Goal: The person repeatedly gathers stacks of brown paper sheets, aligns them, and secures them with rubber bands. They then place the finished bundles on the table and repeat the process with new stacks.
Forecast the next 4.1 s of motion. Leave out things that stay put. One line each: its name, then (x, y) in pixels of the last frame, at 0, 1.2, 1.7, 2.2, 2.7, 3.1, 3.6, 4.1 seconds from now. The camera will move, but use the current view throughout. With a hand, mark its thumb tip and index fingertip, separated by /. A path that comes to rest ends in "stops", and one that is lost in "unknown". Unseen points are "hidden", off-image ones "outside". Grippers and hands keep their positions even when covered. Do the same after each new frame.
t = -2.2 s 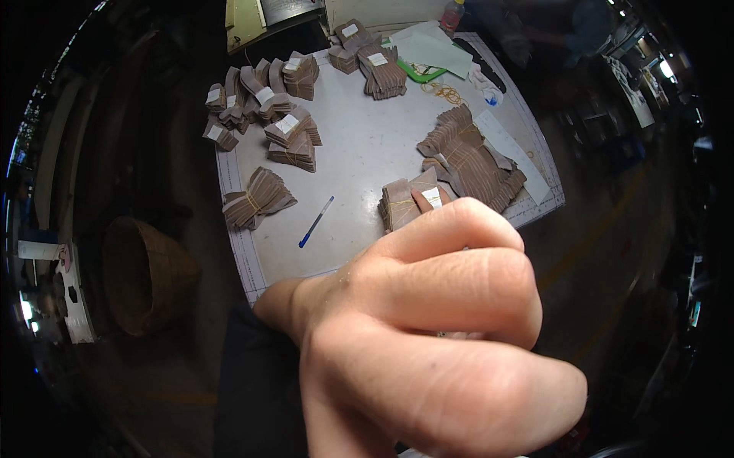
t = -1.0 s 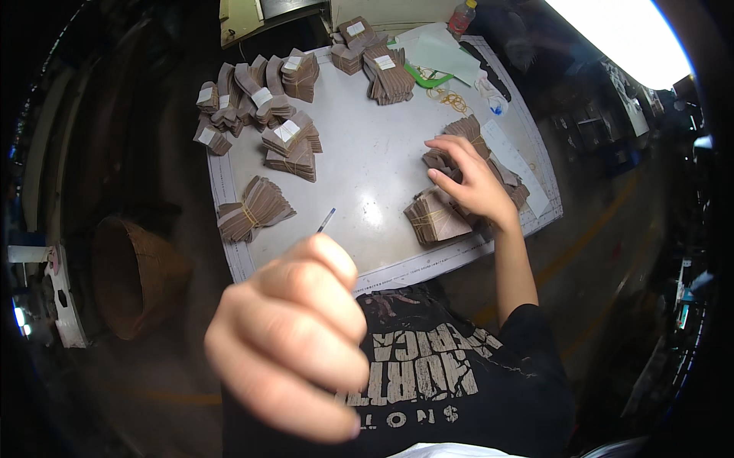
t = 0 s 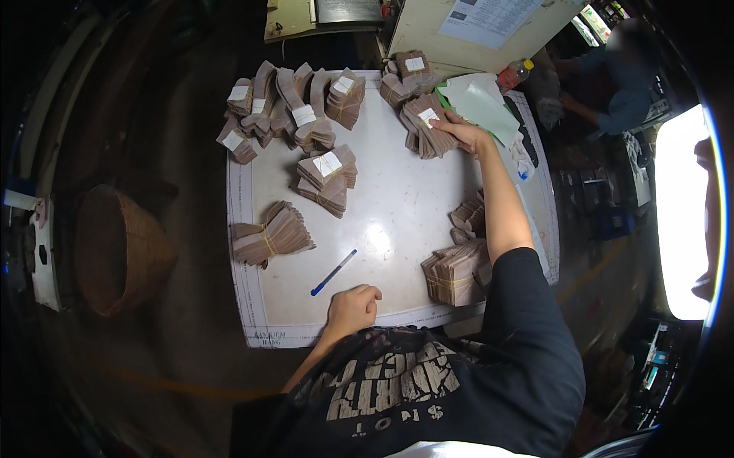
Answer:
fanned brown sheet stack with label: (429, 126) (403, 173) (406, 172) (396, 172) (409, 172) (402, 194) (403, 193) (443, 281)
left hand: (369, 300)/(376, 298) (410, 191)/(366, 168) (409, 179)/(385, 163) (400, 163)/(388, 161) (426, 178)/(364, 145) (402, 220)/(364, 173) (402, 220)/(367, 179) (415, 340)/(393, 246)
right hand: (427, 122)/(432, 111) (404, 182)/(403, 179) (402, 173)/(393, 177) (396, 162)/(379, 180) (429, 172)/(410, 172) (489, 175)/(486, 171) (492, 177)/(494, 173) (533, 235)/(541, 229)

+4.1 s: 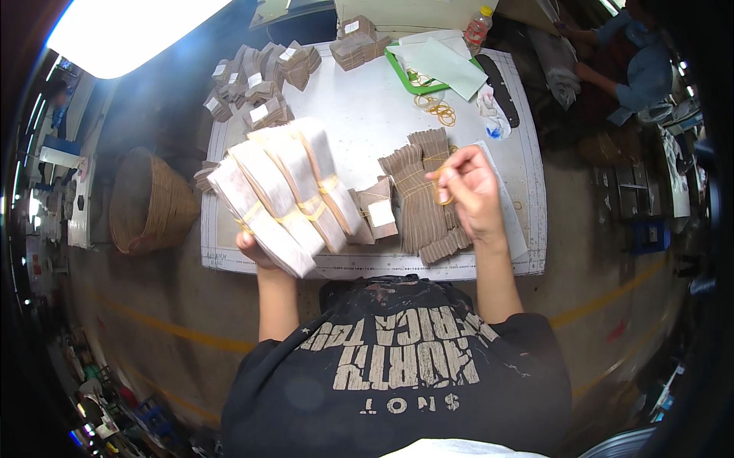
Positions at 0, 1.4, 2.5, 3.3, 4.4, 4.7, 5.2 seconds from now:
fanned brown sheet stack with label: (289, 195) (403, 235) (383, 263) (385, 240) (285, 214) (323, 225) (317, 224)
left hand: (241, 237)/(267, 166) (395, 266)/(355, 178) (315, 251)/(379, 188) (386, 277)/(376, 206) (261, 205)/(279, 201) (307, 213)/(321, 213) (285, 180)/(287, 185)
right hand: (444, 173)/(454, 166) (427, 272)/(430, 145) (465, 159)/(403, 126) (424, 230)/(376, 183) (434, 222)/(427, 215) (412, 221)/(411, 214) (408, 204)/(409, 205)

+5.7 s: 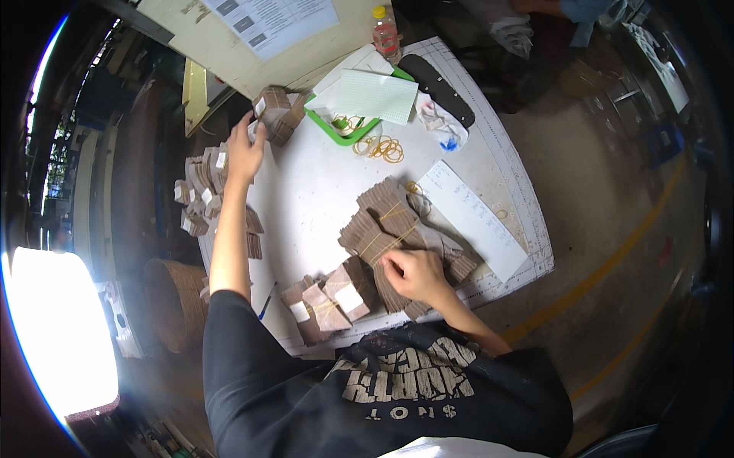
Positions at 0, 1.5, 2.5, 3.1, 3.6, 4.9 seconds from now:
small brown banded stack with label: (271, 104) (280, 124) (295, 246) (289, 247) (262, 304) (297, 321)
small brown banded stack: hidden hidden (322, 245) (317, 245) (315, 247) (318, 209)
small brown banded stack: hidden hidden hidden hidden (283, 241) (313, 241)
large bundle of long brown sheets: (376, 252) (376, 252) (376, 252) (386, 255) (376, 301) (212, 371)
left hand: (267, 128)/(253, 113) (285, 141)/(273, 110) (308, 256)/(285, 228) (307, 254)/(277, 227) (276, 304)/(265, 282) (301, 241)/(306, 220)
right hand: (386, 262)/(386, 263) (398, 254)/(399, 254) (399, 238)/(401, 238) (385, 257)/(407, 194) (404, 262)/(427, 220) (323, 219)/(336, 192)

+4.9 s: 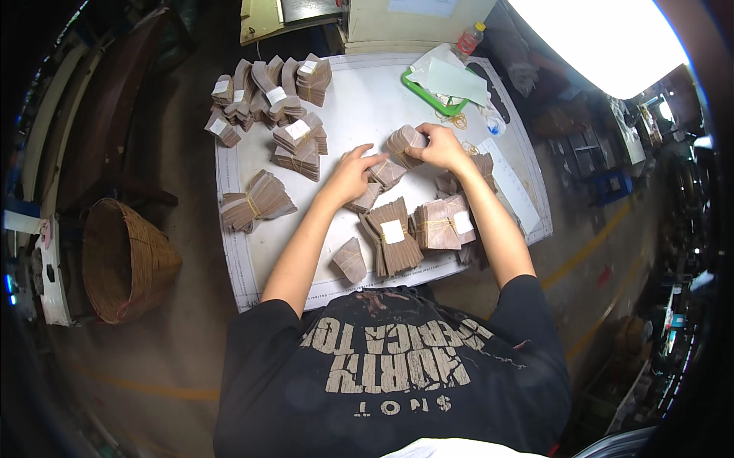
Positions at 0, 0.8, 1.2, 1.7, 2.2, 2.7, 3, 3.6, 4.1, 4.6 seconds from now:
small brown banded stack with label: (350, 261) (350, 261) (350, 261) (350, 261) (350, 261) (350, 261) (350, 261) (350, 261) (345, 252) (319, 214)
small brown banded stack: (404, 143) (410, 158) (409, 167) (421, 156) (411, 162) (396, 167) stops
small brown banded stack: (365, 198) (365, 198) (365, 198) (365, 198) (365, 198) (365, 198) (357, 196) (421, 140) (417, 154) (415, 154)
left hand: (367, 174)/(382, 152) (376, 192)/(381, 163) (382, 190)/(379, 160) (381, 191)/(376, 162) (381, 190)/(376, 162) (366, 176)/(351, 150) (351, 210)/(347, 178) (399, 198)/(394, 159) (347, 271)/(331, 230) (293, 236)/(324, 201)
right hand: (409, 152)/(417, 135) (418, 148)/(404, 133) (411, 160)/(404, 151) (423, 154)/(430, 133) (413, 157)/(413, 146) (408, 157)/(403, 151) (414, 148)/(409, 148) (409, 137)/(410, 129) (415, 142)/(423, 138) (414, 141)/(425, 137)

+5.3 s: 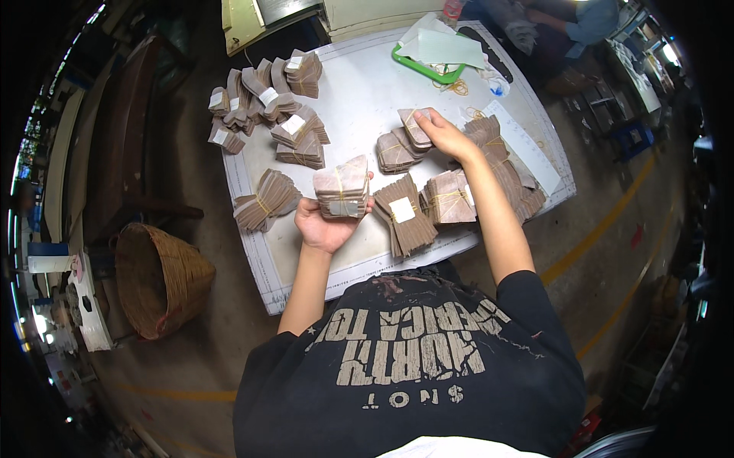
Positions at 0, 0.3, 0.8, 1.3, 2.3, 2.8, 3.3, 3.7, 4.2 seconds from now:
small brown banded stack with label: (342, 189) (355, 181) (383, 143) (394, 140) (394, 135) (344, 173) (375, 221) (376, 218) (333, 215)
small brown banded stack: (396, 148) (396, 148) (396, 152) (396, 156) (400, 152) (330, 141) (317, 163) (327, 162) (331, 173)
small brown banded stack: (416, 127) (416, 128) (412, 129) (416, 132) (416, 136) (395, 184) (415, 220) (429, 219) (391, 236)
left hand: (309, 197)/(355, 167) (316, 174)/(363, 163) (352, 130)/(379, 140) (373, 133)/(370, 139) (381, 134)/(379, 137) (358, 199)/(310, 144) (385, 295)/(289, 170) (372, 313)/(303, 168) (360, 271)/(300, 184)
right hand: (414, 115)/(421, 113) (413, 116)/(422, 113) (414, 118)/(414, 117) (413, 118)/(413, 118) (404, 113)/(401, 119) (369, 202)/(366, 140) (413, 254)/(391, 155) (415, 261)/(396, 159) (353, 263)/(380, 177)

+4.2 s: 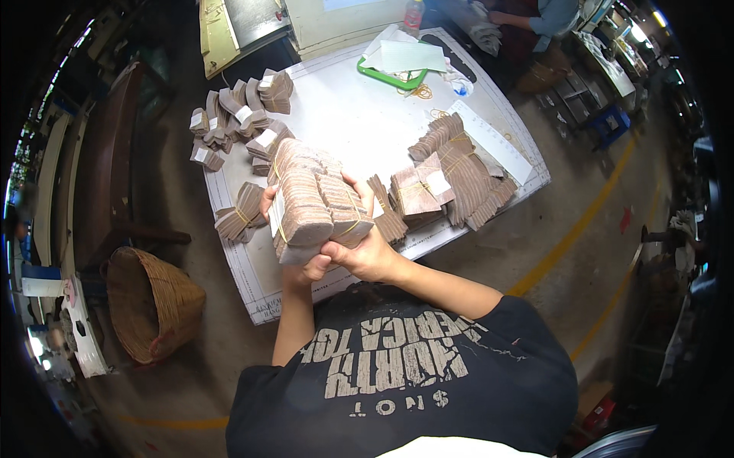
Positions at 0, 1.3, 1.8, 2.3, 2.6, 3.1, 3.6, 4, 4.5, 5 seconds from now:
small brown banded stack with label: (300, 208) (314, 237) (329, 254) (302, 255) (292, 266) (290, 285) (283, 266) (276, 253) (270, 248) (288, 254)
small brown banded stack: (294, 166) (358, 202) (370, 212) (360, 222) (354, 241) (350, 278) (342, 261) (331, 244) (319, 231) hidden
small brown banded stack: (345, 212) (299, 210) (305, 228) (281, 225) (278, 236) (284, 254) (278, 239) (269, 226) (264, 220) (275, 231)
left hand: (326, 255)/(271, 183) (290, 262)/(306, 209) (300, 285)/(324, 215) (266, 272)/(312, 218) (251, 276)/(304, 232) (238, 263)/(294, 227) (238, 263)/(294, 232) (237, 254)/(294, 227) (239, 251)/(281, 220) (279, 256)/(299, 226)
right hand: (320, 250)/(344, 173) (453, 111)/(452, 111) (448, 111)/(452, 110) (409, 126)/(410, 117) (354, 180)/(335, 172) (325, 181)/(296, 187) (363, 158)/(323, 157) (402, 169)/(364, 147) (323, 226)/(325, 158) (262, 229)/(260, 166)

